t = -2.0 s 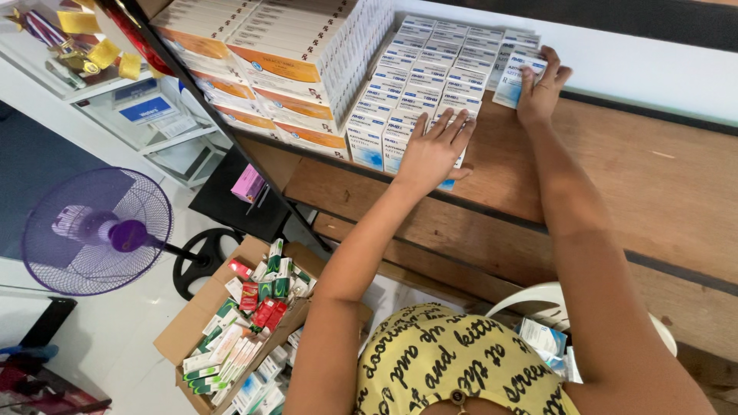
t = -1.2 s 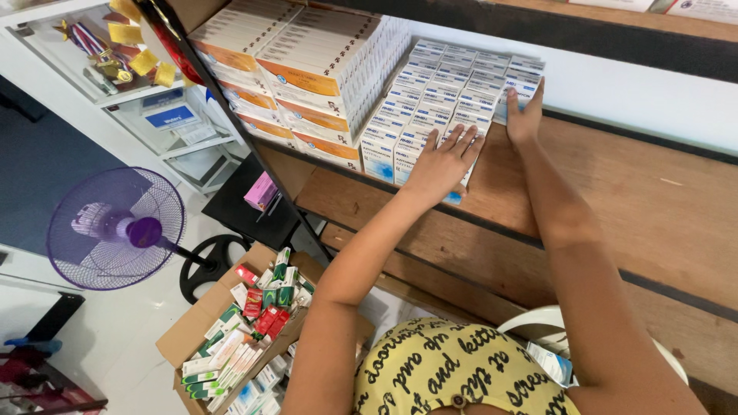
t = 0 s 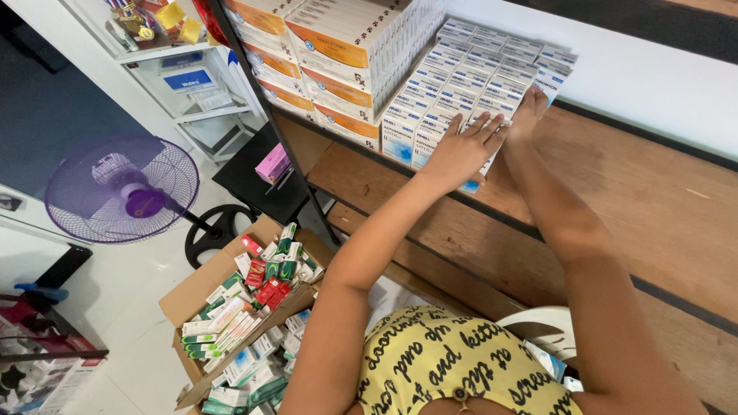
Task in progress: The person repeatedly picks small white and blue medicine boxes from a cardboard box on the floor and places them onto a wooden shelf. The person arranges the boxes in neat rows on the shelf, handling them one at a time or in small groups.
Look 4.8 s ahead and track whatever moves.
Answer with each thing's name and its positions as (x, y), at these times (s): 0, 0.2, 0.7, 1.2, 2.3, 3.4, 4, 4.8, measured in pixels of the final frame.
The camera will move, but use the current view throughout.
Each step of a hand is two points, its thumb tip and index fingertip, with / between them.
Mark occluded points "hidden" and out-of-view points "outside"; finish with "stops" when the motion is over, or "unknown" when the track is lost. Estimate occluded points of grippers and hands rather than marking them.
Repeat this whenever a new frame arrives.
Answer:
white and blue medicine box: hidden hidden hidden hidden hidden (247, 360) (290, 309) (587, 141)
white and blue medicine box: hidden hidden hidden hidden hidden (231, 375) (251, 319) (503, 211)
left hand: (477, 181)/(506, 123) (475, 181)/(504, 125) (472, 182)/(502, 125) (476, 184)/(504, 125) (277, 285)/(252, 275) (229, 370)/(240, 373) (263, 334)/(257, 324) (494, 233)/(491, 192)
right hand: (533, 87)/(530, 84) (526, 86)/(525, 85) (526, 86)/(522, 85) (559, 91)/(580, 86) (284, 273)/(275, 259) (248, 358)/(253, 346) (303, 308)/(307, 289) (604, 137)/(610, 118)

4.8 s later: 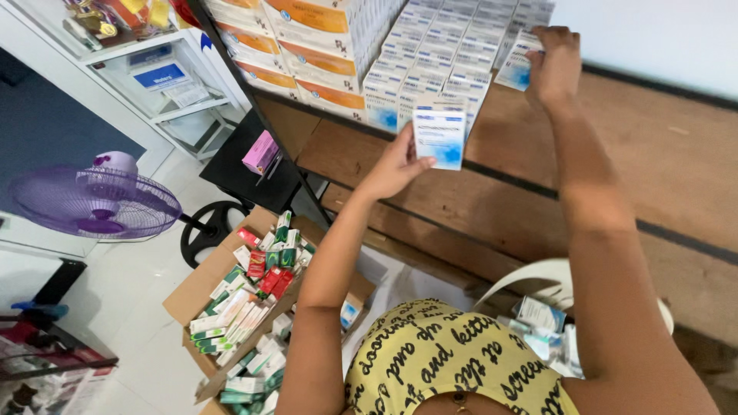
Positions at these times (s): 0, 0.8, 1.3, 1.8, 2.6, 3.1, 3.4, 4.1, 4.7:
white and blue medicine box: (520, 62) (498, 50) hidden hidden hidden hidden hidden hidden hidden
white and blue medicine box: (439, 136) (512, 80) (501, 70) hidden hidden hidden hidden hidden hidden
white and blue medicine box: hidden hidden hidden hidden (303, 306) (291, 330) (272, 347) (284, 350) (315, 266)
white and blue medicine box: hidden hidden hidden hidden (296, 313) (296, 313) (307, 312) (290, 305) (318, 230)
left hand: (433, 159)/(427, 119) (511, 125)/(481, 84) (509, 150)/(499, 125) (359, 198)/(347, 182) (277, 352)/(270, 350) (307, 337)/(277, 333) (287, 343)/(260, 345) (289, 342)/(266, 336) (329, 263)/(304, 228)
right hand: (535, 56)/(537, 33) (520, 74)/(527, 52) (514, 66)/(518, 42) unknown

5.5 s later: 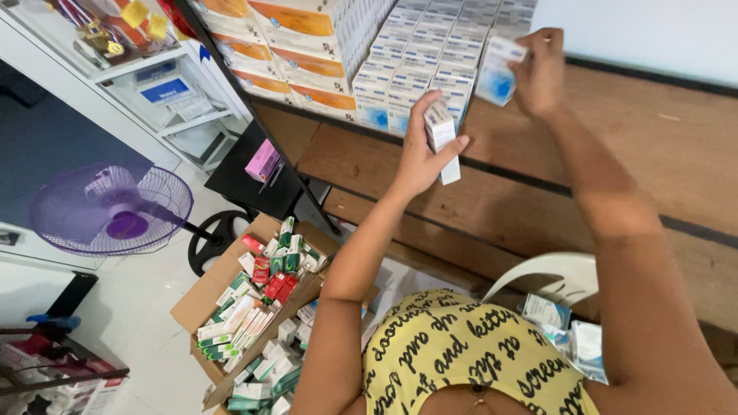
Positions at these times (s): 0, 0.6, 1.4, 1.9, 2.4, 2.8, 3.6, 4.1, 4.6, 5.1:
white and blue medicine box: (443, 141) (470, 102) (495, 93) (488, 99) hidden hidden hidden hidden hidden hidden
white and blue medicine box: (346, 326) (346, 326) (346, 326) (346, 326) (346, 326) (346, 326) (346, 326) (300, 370) stops
left hand: (463, 140)/(436, 95) (496, 116)/(464, 76) (466, 142)/(467, 104) (448, 159)/(433, 120) (254, 298)/(203, 299) (216, 383)/(172, 392) (287, 391)/(277, 388) (307, 383)/(297, 379) stops
right hand: (517, 65)/(523, 48) (495, 122)/(499, 79) (506, 102)/(516, 66) (485, 100)/(508, 54) (269, 337)/(257, 328) outside (311, 366)/(300, 358) stops

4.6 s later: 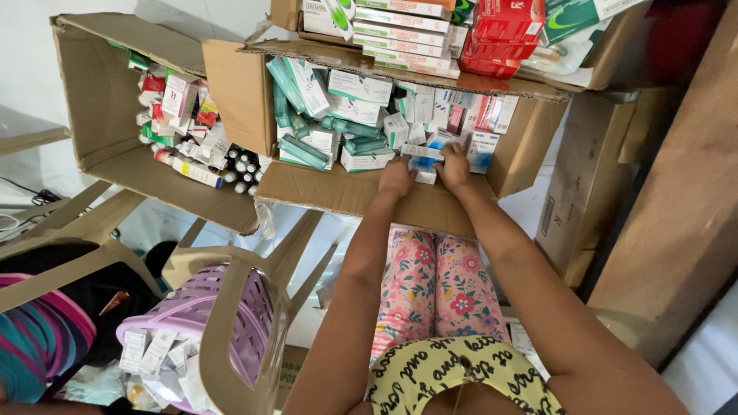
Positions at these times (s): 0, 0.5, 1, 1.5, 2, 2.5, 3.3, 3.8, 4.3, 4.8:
white and blue medicine box: (423, 153) (423, 149) (427, 143) (400, 153) (529, 192) hidden outside outside outside hidden
white and blue medicine box: (442, 141) (442, 141) (448, 149) (453, 156) (572, 212) hidden hidden hidden hidden hidden
left hand: (416, 170)/(409, 154) (416, 168)/(410, 152) (421, 146)/(385, 129) (402, 146)/(382, 139) (564, 194)/(517, 139) unknown
right hand: (432, 162)/(439, 149) (438, 157)/(440, 143) (444, 156)/(448, 144) (458, 161)/(462, 139) (576, 223)/(605, 203) unknown

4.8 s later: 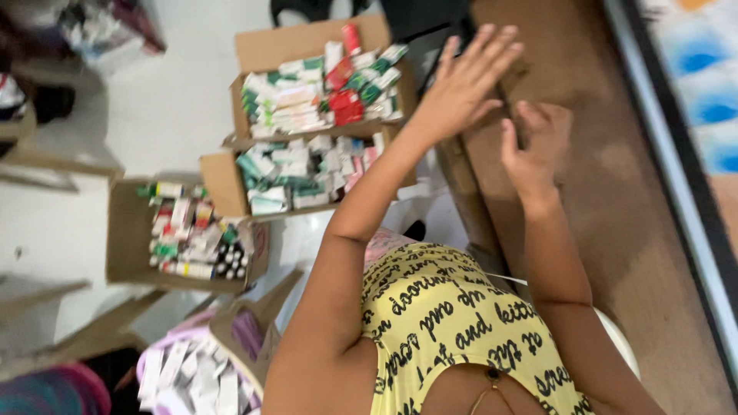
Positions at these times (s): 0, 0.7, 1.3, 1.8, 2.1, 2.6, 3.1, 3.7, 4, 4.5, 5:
white and blue medicine box: hidden hidden hidden (358, 151) (442, 117) outside outside outside hidden hidden hidden
white and blue medicine box: (313, 77) (313, 77) (361, 122) (397, 155) (489, 153) outside outside hidden hidden hidden hidden
left hand: (497, 104)/(516, 46) (345, 186)/(335, 172) (347, 166)/(339, 169) (356, 158)/(351, 146) (434, 118)/(432, 100) outside outside outside (676, 165)/(691, 144) (454, 155)/(452, 133) (325, 145)/(320, 133)
right hand: (509, 120)/(525, 105) (382, 192)/(382, 182) (372, 182)/(367, 174) (409, 171)/(408, 158) (485, 174)/(503, 159) outside outside outside unknown

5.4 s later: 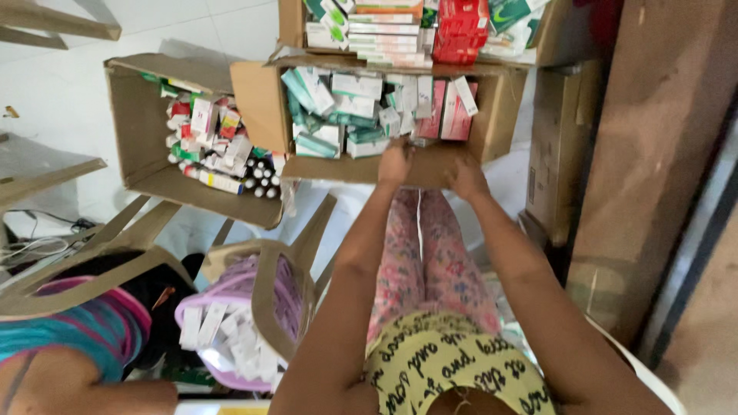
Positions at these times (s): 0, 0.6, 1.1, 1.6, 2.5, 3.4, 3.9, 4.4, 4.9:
white and blue medicine box: hidden hidden (405, 124) (404, 124) (417, 115) (417, 122) (394, 138) (385, 140) (411, 147)
white and blue medicine box: hidden hidden hidden hidden hidden hidden (430, 141) (391, 156) (414, 166)
white and blue medicine box: (466, 96) (440, 99) (424, 100) (434, 101) (434, 101) (434, 101) (434, 101) (438, 117) (458, 136)
left hand: (414, 147)/(408, 135) (407, 135)/(383, 121) (415, 133)/(390, 122) (403, 145)/(389, 115) (414, 135)/(403, 105) (416, 144)/(402, 113) (396, 152)/(396, 134) (382, 152)/(376, 150) (406, 163)/(397, 157)
right hand: (446, 170)/(451, 152) (424, 99)/(434, 87) (431, 100)/(440, 83) (445, 43)/(445, 26) (464, 36)/(474, 11) (463, 55)/(486, 25) (437, 157)/(443, 127) (438, 127)/(447, 97) (458, 142)/(471, 131)

